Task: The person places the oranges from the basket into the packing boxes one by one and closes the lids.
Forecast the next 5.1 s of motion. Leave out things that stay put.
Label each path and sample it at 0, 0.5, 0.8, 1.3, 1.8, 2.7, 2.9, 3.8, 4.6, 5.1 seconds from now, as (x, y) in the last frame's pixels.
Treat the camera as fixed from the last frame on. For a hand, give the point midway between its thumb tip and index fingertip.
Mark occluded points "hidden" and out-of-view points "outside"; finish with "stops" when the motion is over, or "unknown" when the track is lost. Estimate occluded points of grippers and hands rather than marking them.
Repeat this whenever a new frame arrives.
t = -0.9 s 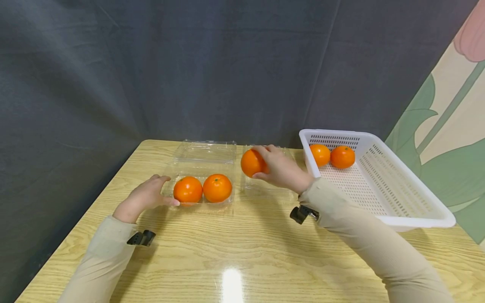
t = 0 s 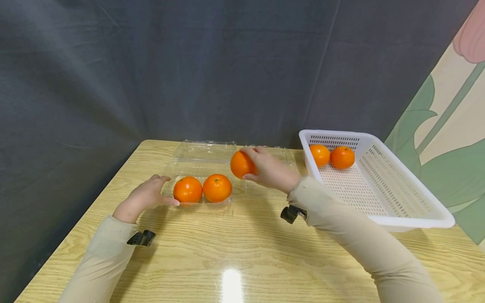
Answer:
orange: (243, 164) (239, 163) (235, 163) (228, 163) (224, 163) (218, 160) (215, 160) (204, 162) (204, 167) (202, 168)
right hand: (246, 164) (241, 163) (238, 163) (231, 163) (227, 162) (219, 159) (217, 159) (207, 163) (206, 166) (205, 167)

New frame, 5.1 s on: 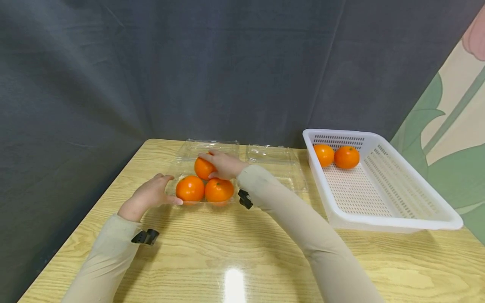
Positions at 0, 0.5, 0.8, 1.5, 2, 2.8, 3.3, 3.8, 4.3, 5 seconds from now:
left hand: (183, 190) (183, 189) (184, 188) (183, 187) (184, 186) (182, 146) (187, 148) (188, 148) (186, 146) (183, 144)
right hand: (208, 167) (206, 168) (205, 168) (205, 170) (214, 167) (237, 150) (236, 153) (235, 153) (238, 151) (242, 150)

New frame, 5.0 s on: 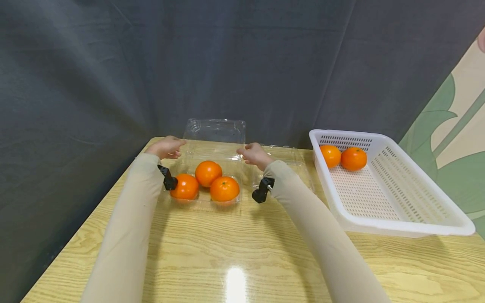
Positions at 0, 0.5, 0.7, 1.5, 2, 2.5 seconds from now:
left hand: (189, 143) (188, 143) (188, 143) (183, 139) (183, 135) (182, 131)
right hand: (247, 150) (247, 149) (247, 148) (247, 142) (247, 138) (248, 136)

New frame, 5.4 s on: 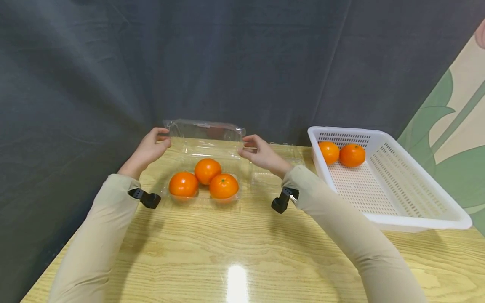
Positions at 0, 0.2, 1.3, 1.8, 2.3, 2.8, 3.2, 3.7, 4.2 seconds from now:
clear plastic clamshell box: (205, 164) (204, 165) (203, 170) (203, 172) stops
left hand: (174, 135) (174, 137) (172, 150) (172, 154) (172, 160) (173, 167) (172, 173) (171, 183) (171, 187)
right hand: (246, 146) (246, 148) (246, 158) (245, 161) (245, 166) (244, 172) (244, 176) (242, 186) (242, 190)

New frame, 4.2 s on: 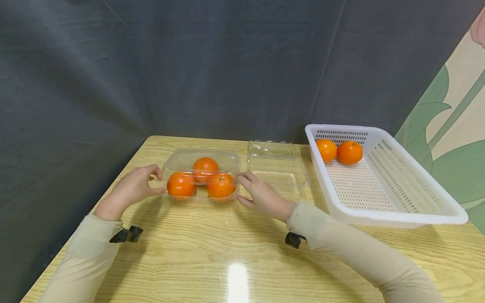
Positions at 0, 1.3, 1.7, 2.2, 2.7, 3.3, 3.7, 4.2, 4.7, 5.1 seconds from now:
right hand: (240, 189) (242, 196) (241, 195) (244, 194) (244, 195) (243, 195) (243, 195) (243, 197) stops

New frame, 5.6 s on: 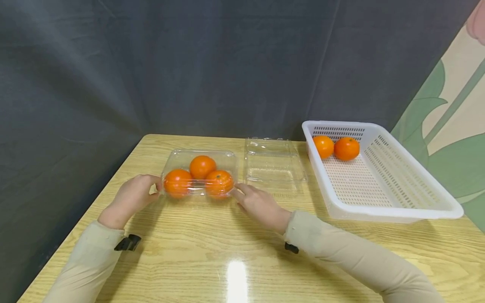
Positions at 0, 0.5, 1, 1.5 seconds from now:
left hand: (163, 194) (168, 191) (215, 176) (255, 179)
right hand: (239, 198) (241, 199) (260, 192) (295, 159)

